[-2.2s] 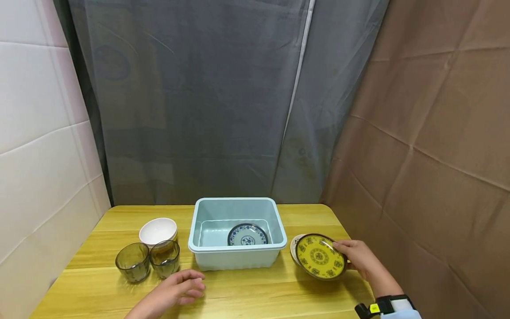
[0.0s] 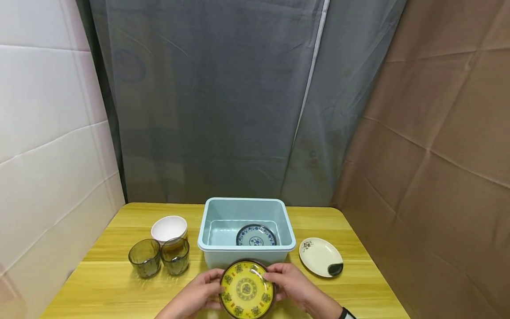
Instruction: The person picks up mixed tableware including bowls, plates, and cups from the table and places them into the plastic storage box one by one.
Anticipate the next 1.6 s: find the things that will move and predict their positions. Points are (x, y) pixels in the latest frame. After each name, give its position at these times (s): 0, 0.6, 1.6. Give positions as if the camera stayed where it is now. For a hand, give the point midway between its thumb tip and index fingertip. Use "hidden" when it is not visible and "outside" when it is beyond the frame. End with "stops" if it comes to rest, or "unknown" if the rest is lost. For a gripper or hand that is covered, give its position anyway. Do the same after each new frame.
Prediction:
yellow patterned plate: (246, 289) (241, 293) (237, 227)
left hand: (234, 284) (228, 283) (225, 218)
right hand: (268, 275) (277, 277) (287, 285)

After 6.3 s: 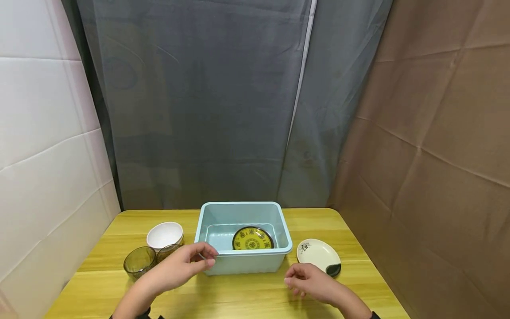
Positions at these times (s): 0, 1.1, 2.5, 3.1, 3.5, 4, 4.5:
cream plate with flower and dark green patch: (319, 257) (319, 257) (317, 260) (320, 265) (321, 273) (301, 280) (271, 285)
left hand: (222, 262) (216, 288) (219, 295) (218, 293) (218, 291) (221, 281) (230, 276)
right hand: (291, 283) (319, 255) (339, 256) (341, 257) (340, 261) (320, 262) (292, 264)

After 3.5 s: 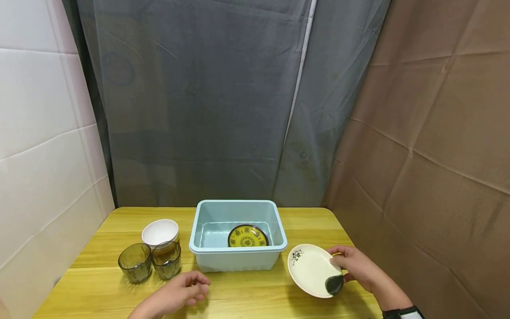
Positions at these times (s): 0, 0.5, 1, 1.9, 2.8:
cream plate with flower and dark green patch: (315, 270) (296, 276) (266, 281) (242, 275) (238, 273)
left hand: (213, 287) (217, 278) (226, 273) (227, 262) (223, 265)
right hand: (333, 258) (313, 259) (286, 262) (266, 256) (263, 253)

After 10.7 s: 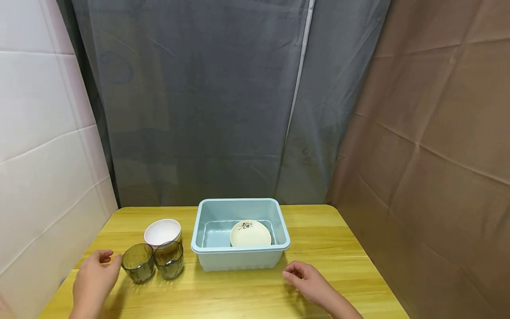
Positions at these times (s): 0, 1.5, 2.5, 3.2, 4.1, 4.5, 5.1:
smoky glass tumbler: (139, 263) (134, 285) (200, 288) (237, 287) (252, 286) (256, 285) (263, 274)
left hand: (121, 253) (129, 276) (197, 276) (233, 275) (248, 276) (252, 275) (224, 277)
right hand: (289, 276) (291, 277) (282, 276) (268, 275) (266, 277) (270, 275) (272, 260)

